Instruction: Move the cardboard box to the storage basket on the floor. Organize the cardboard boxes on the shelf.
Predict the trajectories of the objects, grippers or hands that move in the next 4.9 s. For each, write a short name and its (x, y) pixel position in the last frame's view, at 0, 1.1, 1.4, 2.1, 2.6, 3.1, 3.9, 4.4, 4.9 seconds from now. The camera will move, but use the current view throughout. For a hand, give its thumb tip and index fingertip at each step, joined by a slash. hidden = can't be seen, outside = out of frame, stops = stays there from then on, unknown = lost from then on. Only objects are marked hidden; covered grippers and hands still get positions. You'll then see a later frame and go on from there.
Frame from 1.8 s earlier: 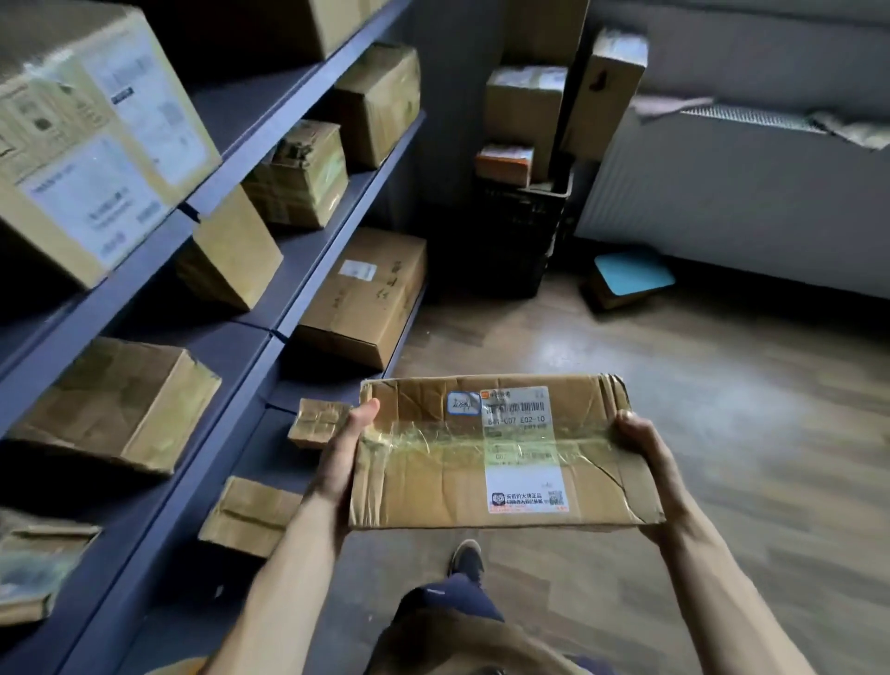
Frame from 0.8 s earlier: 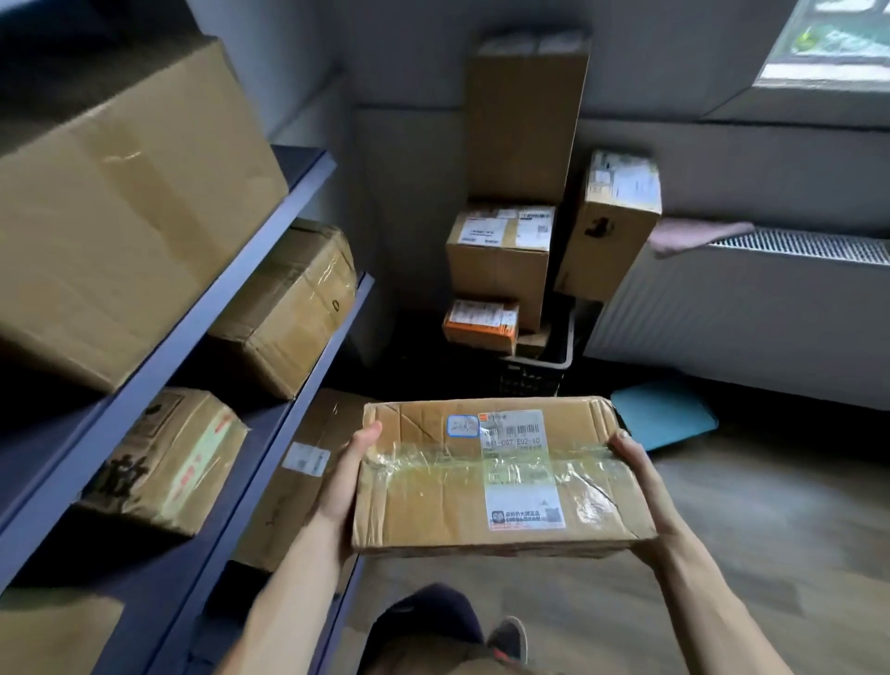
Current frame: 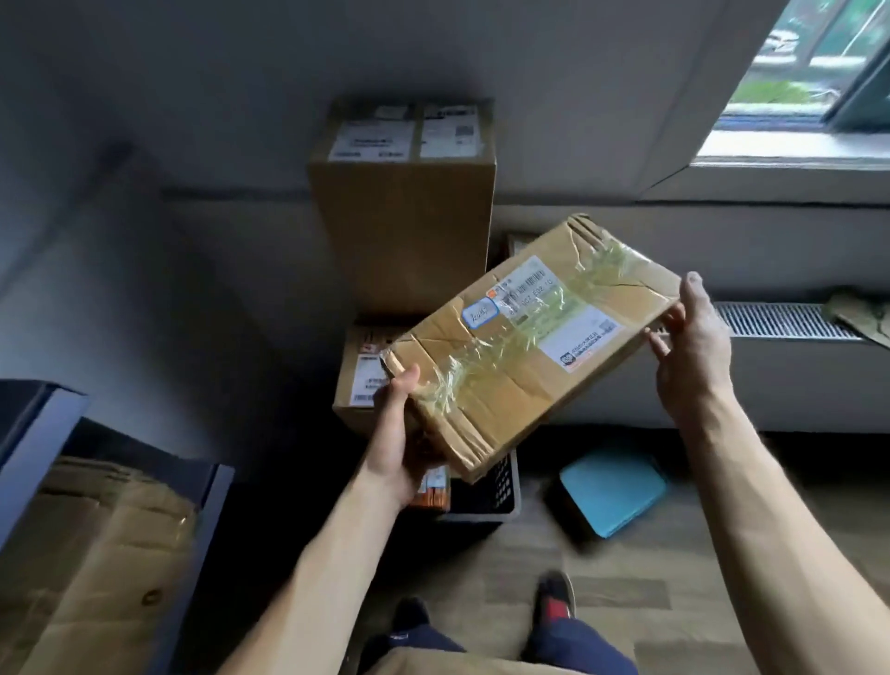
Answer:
long cardboard box with green tape and white label: (528, 338) (578, 247) (587, 243) (593, 242) (596, 251) (590, 266) hidden hidden hidden
left hand: (428, 370)/(458, 381) (585, 289)/(533, 311) (580, 286)/(542, 298) (583, 284)/(540, 298) (559, 306)/(506, 332) (538, 417)/(510, 414) outside unknown
right hand: (681, 275)/(657, 287) (596, 208)/(587, 200) (610, 208)/(598, 204) (626, 200)/(588, 229) (638, 222)/(593, 245) (655, 316)/(641, 327) outside unknown

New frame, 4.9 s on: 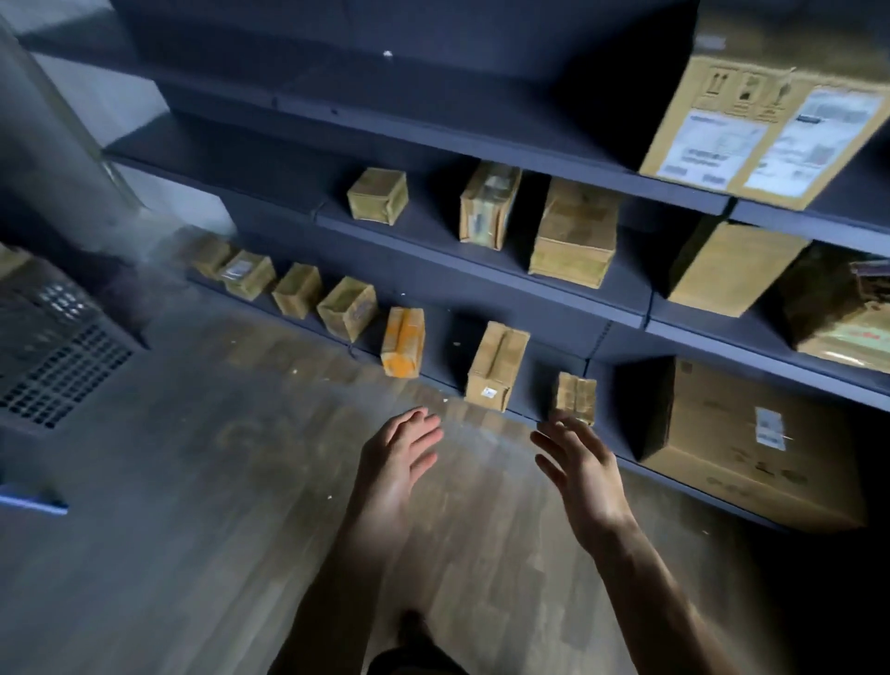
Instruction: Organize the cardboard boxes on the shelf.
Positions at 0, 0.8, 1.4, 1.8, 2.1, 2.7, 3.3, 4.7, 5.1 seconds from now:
small cardboard box with white label: (378, 195) (378, 195) (378, 195) (378, 195) (379, 192) (357, 212) (329, 225) (319, 200) (330, 206)
left hand: (415, 424)/(425, 416) (333, 252)/(343, 248) (338, 191)/(342, 198) (352, 187)/(344, 193) (356, 182)/(349, 189) (341, 209)/(340, 223) (301, 237)/(304, 237) (315, 154)/(317, 173) (305, 181)/(314, 197)
right hand: (557, 429)/(549, 414) (385, 250)/(385, 250) (355, 201)/(373, 206) (368, 205)/(397, 207) (369, 200)/(403, 203) (352, 205)/(364, 214) (313, 227)/(352, 218) (333, 197)/(307, 220) (336, 220)/(318, 224)

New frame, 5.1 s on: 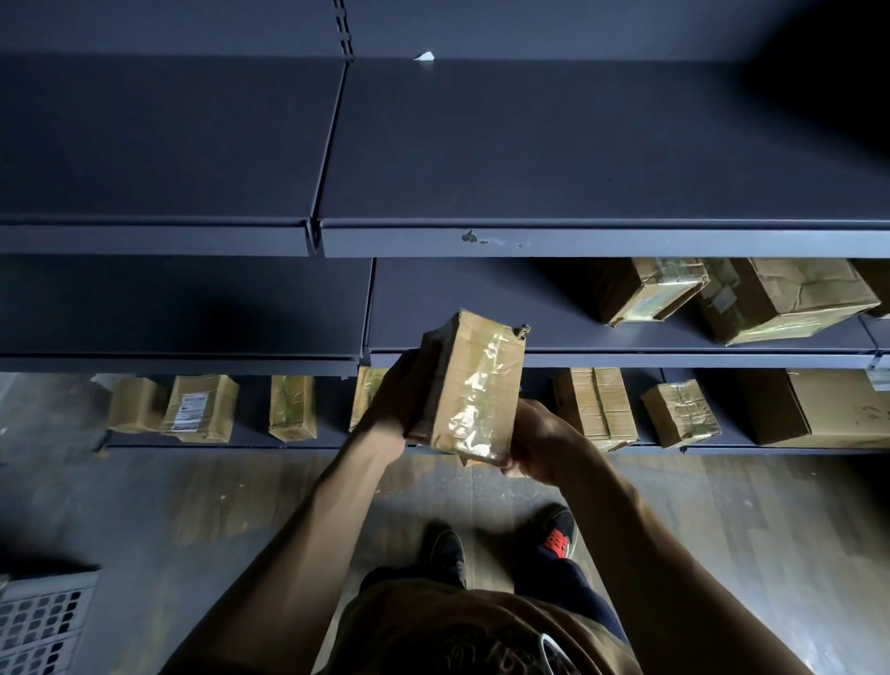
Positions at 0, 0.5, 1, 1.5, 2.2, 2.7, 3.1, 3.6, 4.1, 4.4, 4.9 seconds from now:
small cardboard box with white label: (470, 387) (482, 406) (454, 375) (469, 383) (474, 378) (456, 330) (452, 315) (448, 291) stops
medium cardboard box with pale tape and white label: (649, 290) (649, 290) (649, 290) (649, 290) (649, 290) (649, 290) (649, 290) (649, 290) (654, 287) (642, 288) (636, 349)
left hand: (424, 370)/(440, 385) (464, 376)/(461, 362) (440, 337)/(417, 324) (412, 335)/(416, 335) (469, 393)/(458, 407) (447, 346)/(445, 359) (455, 336)/(463, 353) (486, 331)/(486, 337) (582, 365)/(585, 363) (602, 390)/(604, 390) (585, 429)/(587, 432)
right hand: (490, 406)/(475, 433) (489, 399)/(479, 406) (519, 365)/(480, 381) (513, 370)/(484, 399) (504, 386)/(493, 389) (491, 391)/(492, 390) (495, 407)/(497, 406) (521, 406)/(520, 404) (614, 286)/(694, 272) (631, 273)/(692, 259) (633, 417)/(695, 356)

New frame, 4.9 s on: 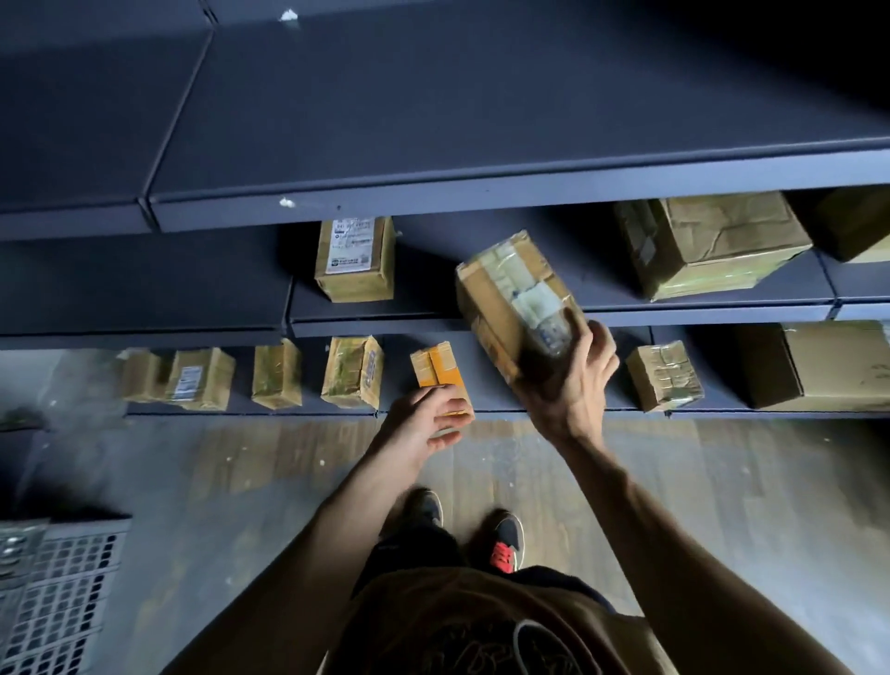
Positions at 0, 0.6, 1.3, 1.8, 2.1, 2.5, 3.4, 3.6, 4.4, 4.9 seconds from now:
medium cardboard box with pale tape and white label: (520, 309) (451, 350) (456, 382) (492, 375) (483, 365) (475, 366) (520, 366) (527, 354) (506, 267) (504, 251)
left hand: (452, 390)/(462, 394) (362, 315)/(373, 321) (359, 329)/(420, 342) (434, 375)/(431, 368) (418, 351)/(421, 362) (406, 356)/(406, 343) (490, 409)/(480, 398) (519, 396)/(502, 390) (497, 278)/(493, 296) (513, 257)/(524, 271)
right hand: (510, 378)/(571, 314) (511, 420)/(503, 334) (525, 360)/(520, 349) (528, 366)/(557, 347) (512, 382)/(495, 377) (520, 401)/(496, 376) (544, 390)/(549, 377) (558, 373)/(559, 367) (561, 358)/(560, 350) (630, 354)/(624, 346)

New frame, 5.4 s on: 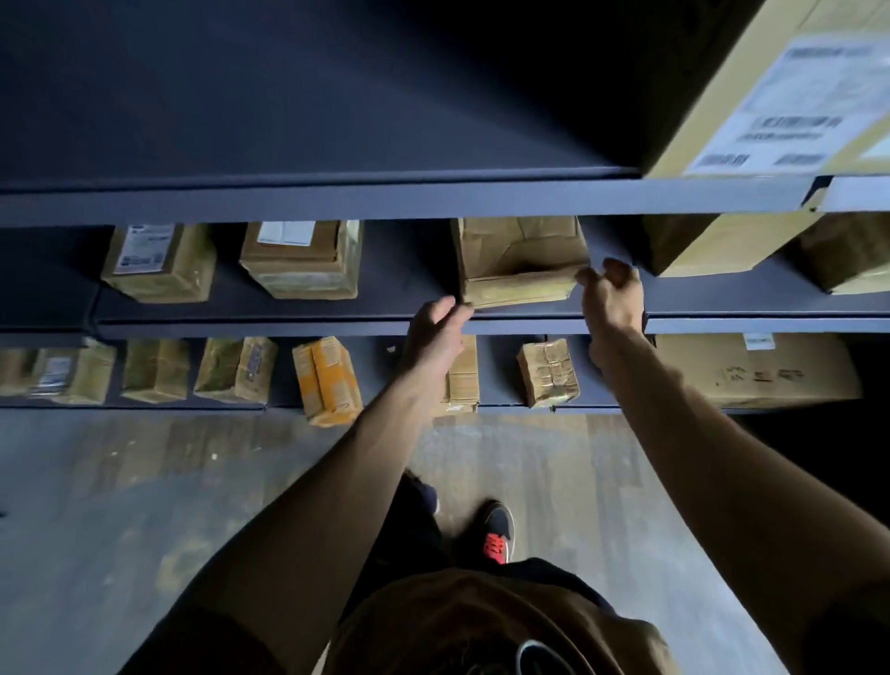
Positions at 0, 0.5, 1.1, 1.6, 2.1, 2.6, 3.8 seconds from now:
larger worn cardboard box with yellow-green tape: (520, 259) (511, 268) (486, 375) (487, 383) (474, 393) (459, 403) (458, 412)
left hand: (475, 302)/(461, 302) (477, 249)/(456, 262) (461, 445)/(454, 420) (442, 455)/(438, 414) unknown
right hand: (578, 269)/(593, 262) (581, 265)/(565, 280) (549, 408)/(534, 382) (555, 401)/(539, 387) unknown

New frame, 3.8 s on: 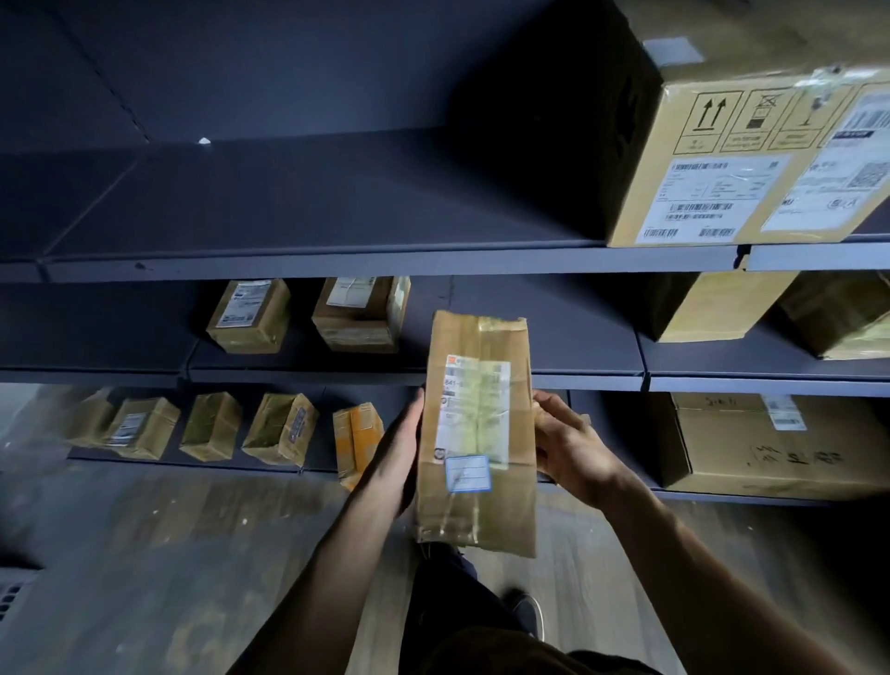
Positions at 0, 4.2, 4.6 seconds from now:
larger worn cardboard box with yellow-green tape: (477, 431) hidden outside

